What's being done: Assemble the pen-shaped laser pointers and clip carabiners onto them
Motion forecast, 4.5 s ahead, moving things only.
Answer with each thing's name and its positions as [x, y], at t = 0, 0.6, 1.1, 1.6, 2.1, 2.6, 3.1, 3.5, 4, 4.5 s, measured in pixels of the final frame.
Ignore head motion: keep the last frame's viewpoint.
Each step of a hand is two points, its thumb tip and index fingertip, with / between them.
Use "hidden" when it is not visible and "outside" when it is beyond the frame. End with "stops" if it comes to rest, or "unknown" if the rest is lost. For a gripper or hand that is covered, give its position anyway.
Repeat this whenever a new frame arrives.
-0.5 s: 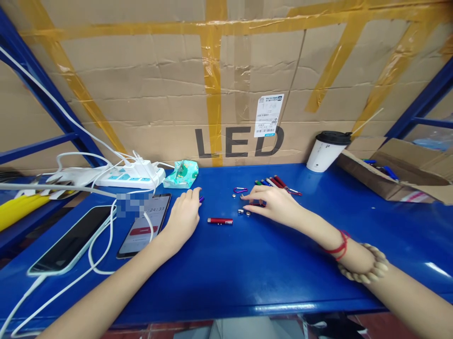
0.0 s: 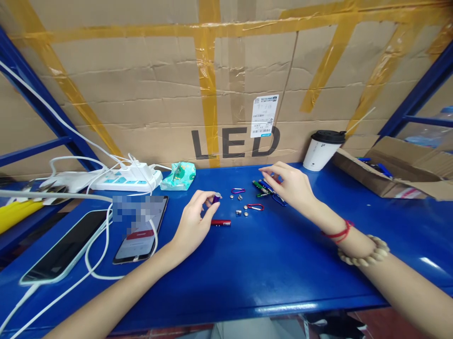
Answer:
purple laser pointer: [212, 200] [215, 201] [214, 200] [215, 204] [216, 205] [219, 208] [216, 213] [217, 211] [217, 215] [218, 217]
silver button battery: [246, 207] [246, 207] [246, 207] [246, 207] [244, 208] [240, 202] [231, 205] hidden hidden hidden
left hand: [216, 202]/[220, 197] [221, 201]/[219, 200] [221, 200]/[218, 198] [223, 206]/[223, 202] [224, 208]/[225, 204] [228, 211]/[229, 205] [230, 214]/[232, 210] [228, 213]/[229, 209] [230, 215]/[231, 211] [230, 218]/[232, 215]
right hand: [265, 173]/[261, 172] [269, 169]/[265, 169] [263, 195]/[268, 194] [247, 197]/[245, 196] [245, 208]/[245, 208] [241, 202]/[242, 202] [237, 208]/[233, 206] [241, 207]/[237, 204] [237, 215]/[234, 211] [234, 218]/[232, 217]

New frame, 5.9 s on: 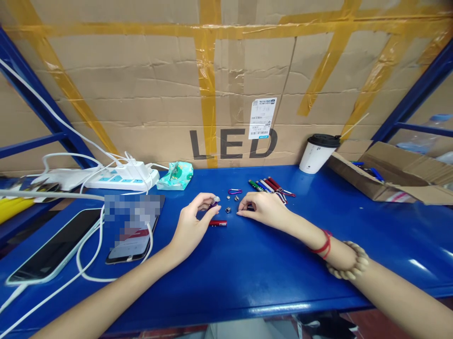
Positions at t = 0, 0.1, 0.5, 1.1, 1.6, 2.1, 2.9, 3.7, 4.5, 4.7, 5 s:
purple laser pointer: [212, 203] [213, 205] [219, 217] [216, 218] [206, 205] [209, 206] [216, 217] [213, 208] [213, 207] [214, 209] [216, 213]
silver end cap: [228, 210] [228, 210] [228, 210] [228, 210] [228, 210] [228, 210] hidden [227, 209] [236, 199] [235, 201] [235, 202]
silver button battery: [228, 197] [228, 197] hidden hidden hidden hidden [225, 209] hidden hidden hidden hidden
left hand: [219, 205]/[217, 200] [221, 207]/[220, 203] [226, 218]/[230, 213] [226, 219]/[228, 216] [213, 205]/[212, 202] [216, 208]/[214, 204] [226, 217]/[229, 216] [218, 209]/[223, 212] [216, 208]/[222, 211] [219, 210]/[224, 212] [223, 214]/[229, 213]
right hand: [239, 212]/[242, 212] [240, 207]/[242, 208] [234, 212]/[232, 211] [230, 221]/[227, 220] [229, 205]/[222, 198] [233, 200]/[232, 199] [231, 215]/[224, 213] [229, 210]/[225, 213] [234, 200]/[235, 201] [232, 205]/[232, 202] [233, 201]/[230, 190]

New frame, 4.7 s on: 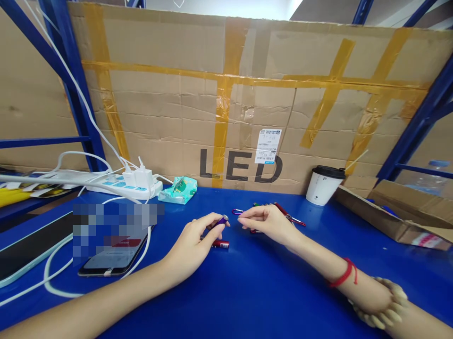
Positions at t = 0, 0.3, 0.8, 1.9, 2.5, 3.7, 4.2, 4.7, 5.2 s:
purple laser pointer: [218, 222] [219, 226] [221, 230] [228, 244] [219, 230] [218, 223] [219, 225] [221, 226] [217, 224]
silver end cap: [240, 219] [241, 218] [234, 221] [239, 245] [234, 227] [224, 216] [224, 216] [225, 212] [215, 205]
left hand: [224, 223]/[229, 228] [228, 227]/[234, 229] [227, 230]/[233, 231] [228, 244]/[234, 250] [228, 232]/[233, 228] [227, 227]/[227, 231] [228, 224]/[220, 238] [233, 221]/[232, 226] [227, 209]/[224, 220]
right hand: [237, 221]/[237, 220] [240, 214]/[236, 204] [235, 223]/[232, 218] [236, 246]/[243, 267] [233, 234]/[234, 235] [264, 205]/[257, 205] [238, 225]/[235, 218] [237, 227]/[240, 226] [238, 220]/[239, 222]

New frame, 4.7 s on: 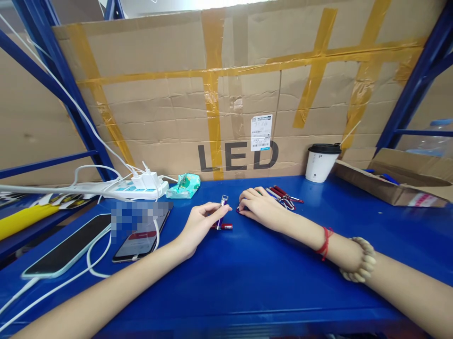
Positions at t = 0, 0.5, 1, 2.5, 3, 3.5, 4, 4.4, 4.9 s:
purple laser pointer: [222, 211] [218, 209] [206, 203] [211, 208] [210, 205] [210, 207] [213, 211] [215, 212] [224, 220]
purple carabiner: [238, 200] [236, 203] [227, 204] [231, 207] [230, 208] [228, 213] [229, 216] [229, 217] [237, 201]
silver end cap: [224, 199] [215, 194] [207, 192] [212, 196] [210, 194] [211, 195] [215, 201] [219, 202] [230, 211]
left hand: [231, 205]/[232, 210] [224, 196]/[224, 206] [225, 200]/[212, 208] [230, 209]/[219, 212] [224, 201]/[218, 212] [224, 206]/[213, 212] [226, 208]/[216, 217] [229, 209]/[218, 218] [229, 207]/[225, 227]
right hand: [239, 211]/[241, 210] [238, 205]/[240, 206] [233, 204]/[231, 209] [233, 212]/[230, 198] [234, 211]/[226, 208] [231, 220]/[223, 209] [231, 223]/[227, 215] [232, 218]/[231, 221] [241, 203]/[233, 198]

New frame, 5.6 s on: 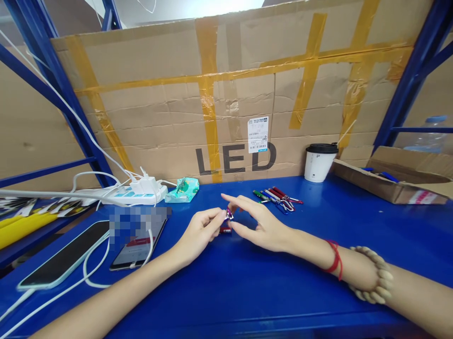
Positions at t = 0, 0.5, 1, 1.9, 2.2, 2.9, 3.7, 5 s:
purple laser pointer: [223, 220] [232, 223] [246, 192] [212, 210] [209, 210] [209, 212] [209, 207] [210, 214]
purple carabiner: [229, 216] [237, 220] [255, 216] [278, 210] [276, 211] [246, 231] [237, 209] [241, 219]
left hand: [227, 210]/[223, 228] [231, 214]/[225, 215] [219, 209]/[216, 208] [222, 206]/[225, 211] [219, 203]/[218, 217] [225, 210]/[214, 215] [217, 202]/[219, 216] [224, 207]/[229, 209]
right hand: [231, 224]/[220, 196] [225, 229]/[218, 224] [251, 186]/[246, 190] [274, 209]/[274, 207] [272, 206]/[268, 207] [244, 220]/[240, 220] [242, 207]/[242, 204] [231, 210]/[228, 211]

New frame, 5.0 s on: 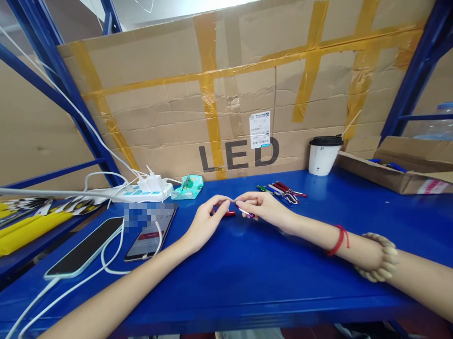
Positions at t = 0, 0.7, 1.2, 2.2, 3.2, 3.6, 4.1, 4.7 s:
purple laser pointer: [216, 208] [223, 207] [226, 206] [229, 208] [227, 205] [228, 206] [229, 206] [232, 209]
purple carabiner: [246, 212] [236, 207] [236, 204] [238, 207] [237, 206] [238, 213] [235, 209] [240, 208]
left hand: [229, 200]/[234, 203] [229, 198]/[229, 214] [237, 207]/[237, 203] [241, 210]/[241, 203] [231, 199]/[235, 201] [235, 204]/[237, 204] [236, 206]/[238, 204] [236, 208]/[241, 209]

